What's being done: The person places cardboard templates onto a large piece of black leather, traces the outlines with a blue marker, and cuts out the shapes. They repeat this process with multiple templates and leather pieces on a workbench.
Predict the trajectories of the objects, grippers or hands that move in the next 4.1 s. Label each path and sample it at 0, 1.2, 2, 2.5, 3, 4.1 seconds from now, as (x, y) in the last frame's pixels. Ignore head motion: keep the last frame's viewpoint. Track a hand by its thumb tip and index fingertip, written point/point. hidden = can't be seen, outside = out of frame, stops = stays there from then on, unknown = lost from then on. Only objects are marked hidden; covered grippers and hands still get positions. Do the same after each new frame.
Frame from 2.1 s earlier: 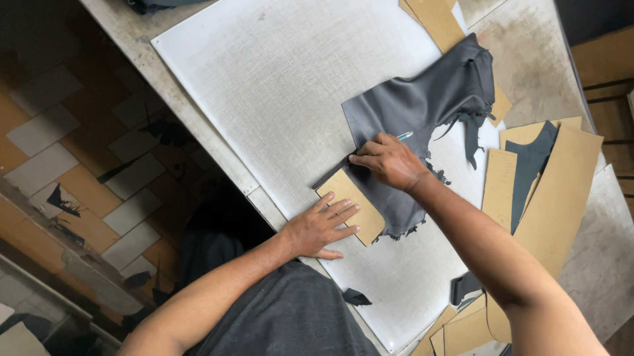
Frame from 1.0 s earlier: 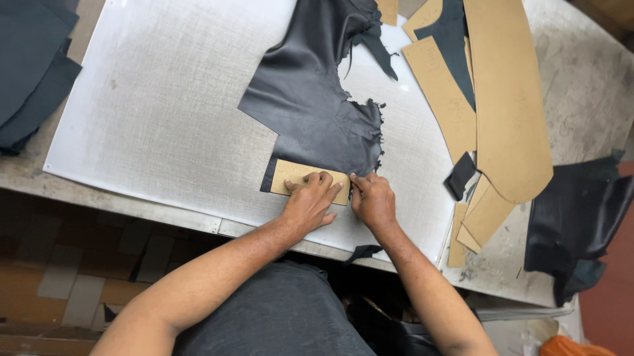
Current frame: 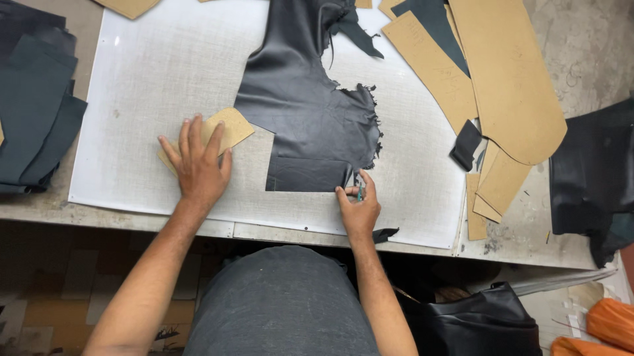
large black leather hide: (302, 104) (302, 104) (302, 104) (302, 104) (302, 104) (291, 90)
small rectangular cardboard template: (208, 138) (189, 149) (189, 149) (189, 149) (185, 135) (446, 177)
small rectangular black leather piece: (311, 174) (312, 208) (314, 196) (303, 170) (208, 147) (465, 176)
teal pen-shaped cutter: (359, 192) (343, 222) (365, 192) (346, 173) (363, 195) (392, 161)
left hand: (231, 153)/(222, 129) (293, 202)/(295, 199) (291, 206)/(292, 194) (283, 172)/(271, 162) (195, 163)/(160, 132) (277, 182)/(266, 183)
right hand: (339, 193)/(356, 176) (331, 226)/(325, 217) (339, 188)/(342, 189) (329, 170)/(335, 167) (360, 178)/(354, 172) (368, 158)/(390, 145)

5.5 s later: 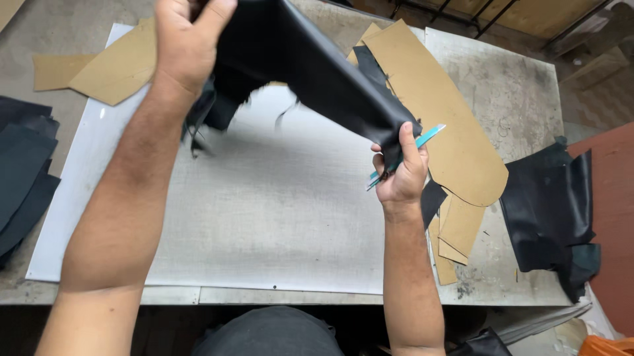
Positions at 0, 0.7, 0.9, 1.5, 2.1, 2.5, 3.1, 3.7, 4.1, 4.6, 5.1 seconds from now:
large black leather hide: (302, 59) (252, 154) (250, 152) (265, 163) (263, 163) (261, 163) (258, 166) (265, 171) (247, 168) (264, 170) (264, 170)
teal pen-shaped cutter: (411, 151) (353, 224) (351, 222) (358, 227) (360, 228) (361, 229) (369, 224) (372, 231) (373, 242) hidden hidden
long curved cardboard template with hole: (124, 67) (124, 67) (124, 67) (124, 67) (124, 67) (124, 67) (124, 67) (124, 67) (124, 67) (124, 67) (145, 9)
left hand: outside/(231, 4) (215, 199)/(197, 179) (216, 201)/(205, 183) (230, 163)/(223, 154) (160, 153)/(153, 150) (234, 221)/(226, 226) (227, 228)/(222, 230) (248, 226)/(250, 218) (337, 205)/(326, 170) (277, 179)/(279, 154) (135, 88)/(99, 34)
right hand: (409, 125)/(403, 120) (334, 219)/(338, 217) (332, 222)/(338, 223) (341, 223)/(347, 223) (342, 223)/(347, 224) (344, 223)/(348, 221) (352, 222)/(355, 220) (356, 226)/(360, 219) (364, 232)/(364, 224) (367, 213)/(364, 206) (368, 204)/(367, 197)

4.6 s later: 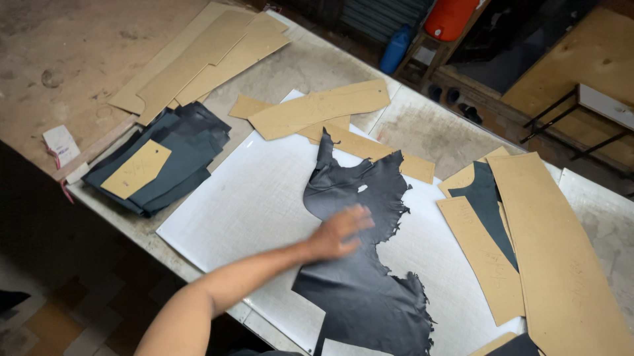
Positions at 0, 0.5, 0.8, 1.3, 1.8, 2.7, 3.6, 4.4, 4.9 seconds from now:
large black leather hide: (352, 247) (352, 247) (352, 247) (352, 247) (352, 247) (338, 225) (331, 216) stops
teal pen-shaped cutter: hidden hidden hidden outside (436, 355) outside (387, 335) outside (373, 341)
wide five-sided cardboard template: (327, 126) (327, 126) (327, 126) (319, 100) (348, 123) (518, 328) (343, 291) (329, 289) (342, 281)
long curved cardboard template with hole: (317, 108) (326, 85) (338, 120) (317, 127) (317, 143) stops
left hand: (356, 244)/(370, 223) (285, 128)/(283, 87) (281, 146)/(297, 108) (300, 114)/(290, 97) (308, 108)/(312, 99) (339, 276)/(341, 237) (295, 326)/(300, 312) (297, 289)/(302, 279) (304, 309)/(307, 291)
right hand: (427, 324)/(426, 315) (431, 314)/(432, 307) (422, 312)/(425, 306) outside/(417, 355) (427, 342)/(430, 336) outside (364, 329)/(374, 313) (354, 352)/(352, 342) (358, 338)/(367, 322)

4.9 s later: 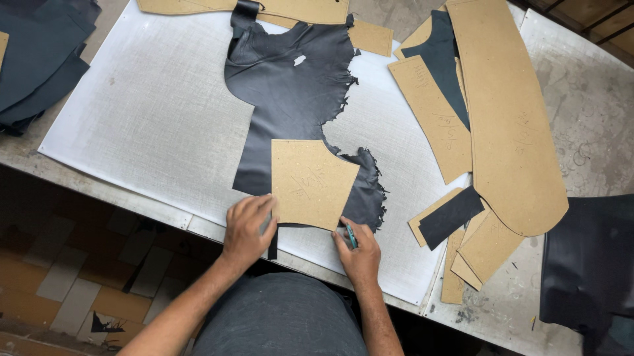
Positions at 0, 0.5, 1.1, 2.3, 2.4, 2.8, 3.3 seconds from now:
left hand: (275, 219)/(275, 201) (279, 234)/(279, 227) (279, 235)/(278, 228) (282, 231)/(280, 224) (283, 230)/(277, 221) (274, 192)/(278, 164) (275, 193)/(277, 165)
right hand: (336, 236)/(343, 219) (340, 235)/(345, 222) (342, 234)/(346, 222) (352, 232)/(348, 219) (348, 232)/(348, 220) stops

